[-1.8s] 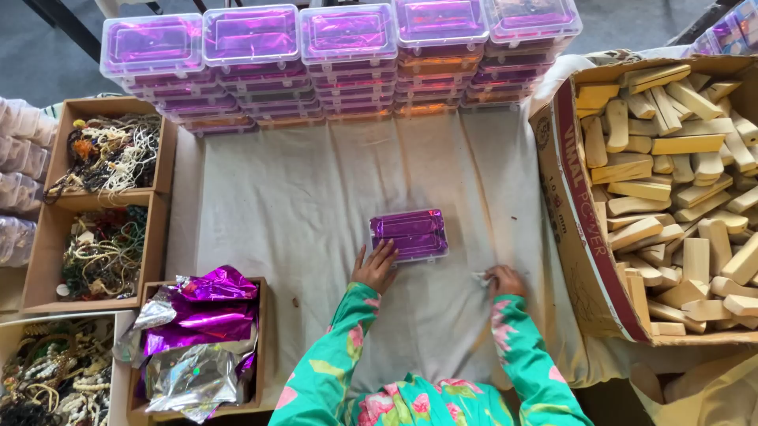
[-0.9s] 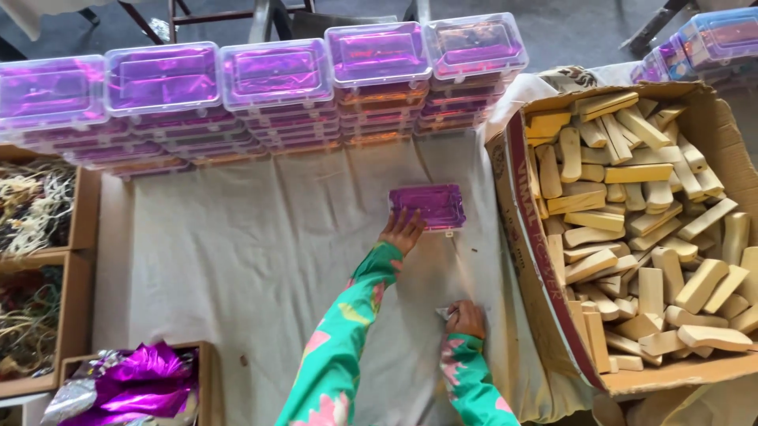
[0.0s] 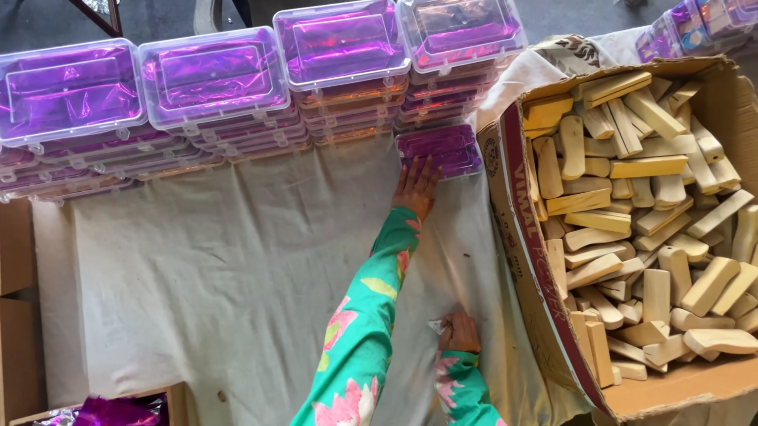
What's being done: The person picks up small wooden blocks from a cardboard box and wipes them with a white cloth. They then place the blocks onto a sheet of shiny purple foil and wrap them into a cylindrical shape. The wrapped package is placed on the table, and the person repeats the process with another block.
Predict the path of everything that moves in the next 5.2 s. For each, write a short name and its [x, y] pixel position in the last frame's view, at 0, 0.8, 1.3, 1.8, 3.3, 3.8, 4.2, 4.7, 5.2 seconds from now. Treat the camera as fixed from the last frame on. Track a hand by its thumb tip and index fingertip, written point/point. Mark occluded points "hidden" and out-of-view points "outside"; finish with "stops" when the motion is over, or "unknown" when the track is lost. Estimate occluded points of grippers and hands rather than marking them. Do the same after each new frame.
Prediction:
clear plastic box with purple foil: [439, 153] [459, 166] stops
small white cloth: [437, 325] [445, 332] [377, 380] [346, 410] [370, 340] stops
slotted wooden block: [668, 349] [668, 349] [668, 349] [668, 349] hidden [728, 336] outside outside [728, 407]
left hand: [435, 200]/[441, 164] outside/[441, 393] [372, 412]/[360, 379] [336, 394]/[335, 379] [368, 345]/[361, 334] [369, 347]/[359, 336] [369, 346]/[359, 337] [371, 348]/[364, 338] [371, 346]/[365, 337]
right hand: [453, 323]/[448, 323] [459, 328]/[454, 329] [396, 373]/[387, 358] outside/[355, 397] [684, 343]/[707, 330] outside outside outside [668, 374]/[690, 344]

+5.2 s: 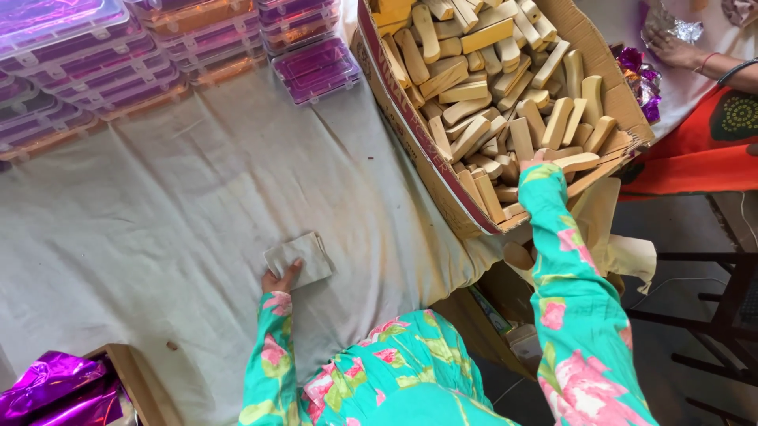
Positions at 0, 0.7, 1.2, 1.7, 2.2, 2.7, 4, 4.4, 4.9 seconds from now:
small white cloth: [300, 260] [294, 262] [237, 292] [305, 272] [354, 241] [352, 249] [295, 230] stops
slotted wooden block: [547, 191] [482, 204] [323, 245] [286, 242] [290, 237] [303, 235] [301, 250] stops
slotted wooden block: hidden [436, 173] [278, 249] [244, 248] stops
left hand: [298, 263]/[293, 261] [291, 265]/[286, 264] [235, 296]/[227, 298] [306, 282]/[303, 276] [296, 271]/[273, 263] [288, 261]/[283, 252] [298, 271]/[279, 258] stops
right hand: [520, 196]/[529, 169] [461, 175]/[459, 157] [296, 240]/[288, 222] [314, 275]/[311, 264] [364, 238]/[366, 228] [362, 250]/[362, 238] [313, 245]/[289, 235] [322, 229]/[298, 220] [314, 243]/[292, 234]

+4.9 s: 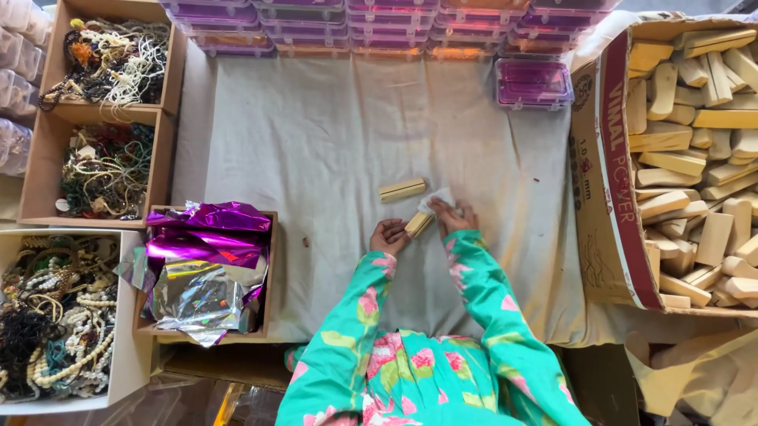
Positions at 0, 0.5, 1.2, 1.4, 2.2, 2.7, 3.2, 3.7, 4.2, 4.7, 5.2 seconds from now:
small white cloth: [436, 201] [430, 201] [427, 200] [429, 201] [429, 189] [425, 194] [425, 196] [412, 214] [437, 204] [436, 191] [436, 195]
slotted wooden block: [418, 222] [420, 220] [416, 217] [417, 218] [419, 212] [416, 216] [418, 216] [428, 205] [420, 213] [425, 212] [426, 215]
left hand: [411, 234]/[399, 220] [414, 234]/[409, 219] [407, 226]/[408, 221] [409, 227]/[410, 221] [407, 224]/[408, 219] [408, 225]/[408, 219] [409, 226]/[409, 218] [409, 226]/[408, 217] [414, 227]/[400, 213] [417, 225]/[413, 214] [419, 227]/[414, 214]

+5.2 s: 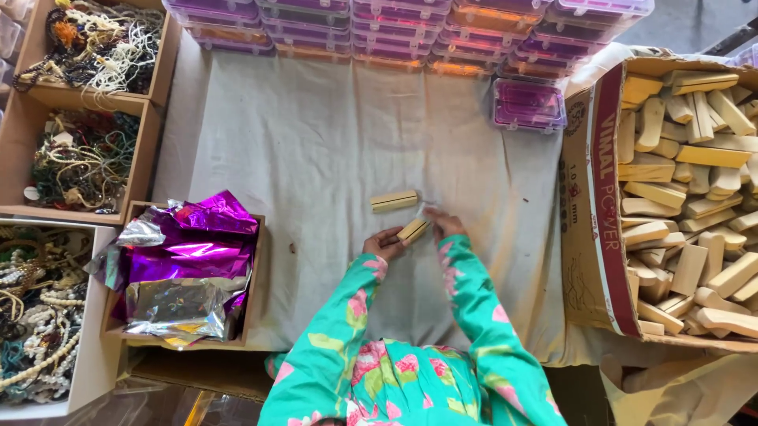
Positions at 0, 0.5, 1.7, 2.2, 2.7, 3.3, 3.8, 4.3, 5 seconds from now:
small white cloth: [425, 211] [424, 213] [402, 233] [399, 233] [428, 217] [398, 235] [413, 224] [426, 215] [418, 214]
left hand: [406, 242]/[402, 228] [405, 241]/[401, 228] [407, 245]/[395, 229] [405, 245]/[390, 228] [402, 240]/[381, 224] [404, 251]/[385, 227] [404, 245]/[382, 224] [405, 247]/[386, 226] [402, 244]/[391, 228]
right hand: [438, 224]/[425, 212] [437, 227]/[420, 210] [415, 250]/[402, 235] [416, 245]/[405, 232] [441, 230]/[429, 215] [422, 246]/[411, 225] [418, 242]/[407, 230] [423, 247]/[407, 225] [428, 230]/[417, 208]

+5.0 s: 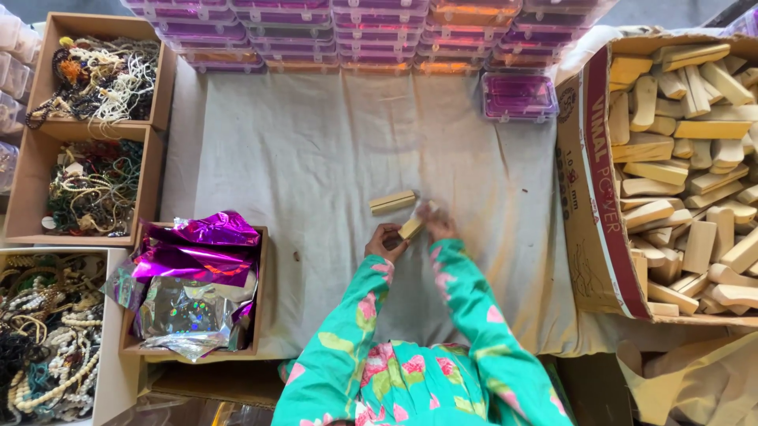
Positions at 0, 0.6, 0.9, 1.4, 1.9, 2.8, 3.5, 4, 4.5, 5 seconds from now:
small white cloth: [424, 211] [408, 222] [426, 198] [403, 228] [406, 226] [429, 218] [401, 220] [413, 212] [452, 222] [439, 209]
slotted wooden block: [411, 226] [424, 214] [415, 222] [423, 224] [423, 219] [413, 225] [417, 210] [414, 213] [422, 212] [428, 233]
left hand: [409, 241]/[397, 227] [410, 239]/[400, 227] [408, 239]/[404, 226] [397, 226]/[403, 233] [398, 224]/[405, 238] [399, 224]/[405, 235] [395, 222]/[405, 234] [393, 224]/[405, 236] [412, 229]/[407, 204] [429, 260]/[422, 237]
right hand: [435, 226]/[422, 205] [420, 241]/[404, 223] [441, 220]/[426, 201] [429, 227]/[419, 215] [423, 244]/[404, 227] [440, 238]/[423, 221] [414, 233]/[398, 220] [412, 230]/[405, 212] [460, 223]/[460, 211] [447, 211]/[447, 199]

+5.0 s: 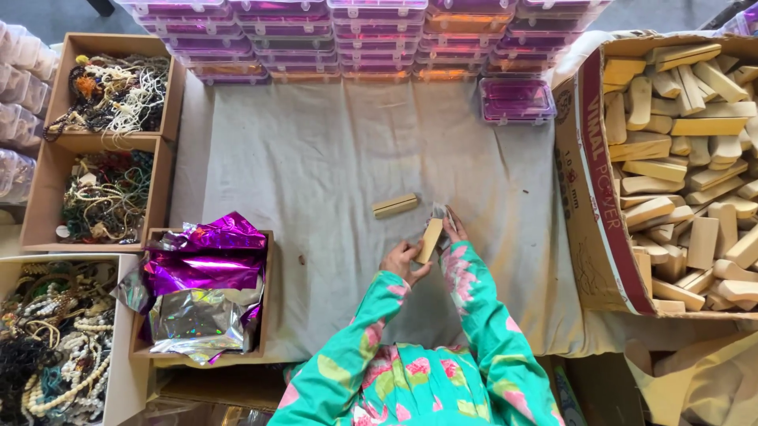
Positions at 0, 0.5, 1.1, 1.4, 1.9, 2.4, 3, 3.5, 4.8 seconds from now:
small white cloth: [439, 215] [426, 247] [404, 232] [405, 232] [451, 229] [469, 222] [412, 229] [416, 226] [408, 230]
slotted wooden block: [429, 239] [409, 235] [400, 238] [403, 239] [432, 214] [449, 207] stops
slotted wooden block: [394, 205] [394, 205] [394, 205] [394, 205] [395, 209] [390, 211] [405, 244] [407, 243] hidden
left hand: [431, 266]/[423, 243] [419, 258]/[389, 217] [407, 243]/[403, 231] [411, 243]/[407, 231] [386, 223]/[381, 216] [385, 229]/[379, 214] [396, 236]/[407, 237] [396, 238]/[405, 239] [397, 238]/[401, 230]
right hand: [447, 218]/[447, 206] [424, 236]/[418, 231] [414, 250]/[413, 231] [408, 253]/[413, 229] [438, 230]/[441, 224] [471, 217]/[468, 213] [414, 247]/[410, 222] [414, 237]/[415, 212] [410, 239]/[413, 217]

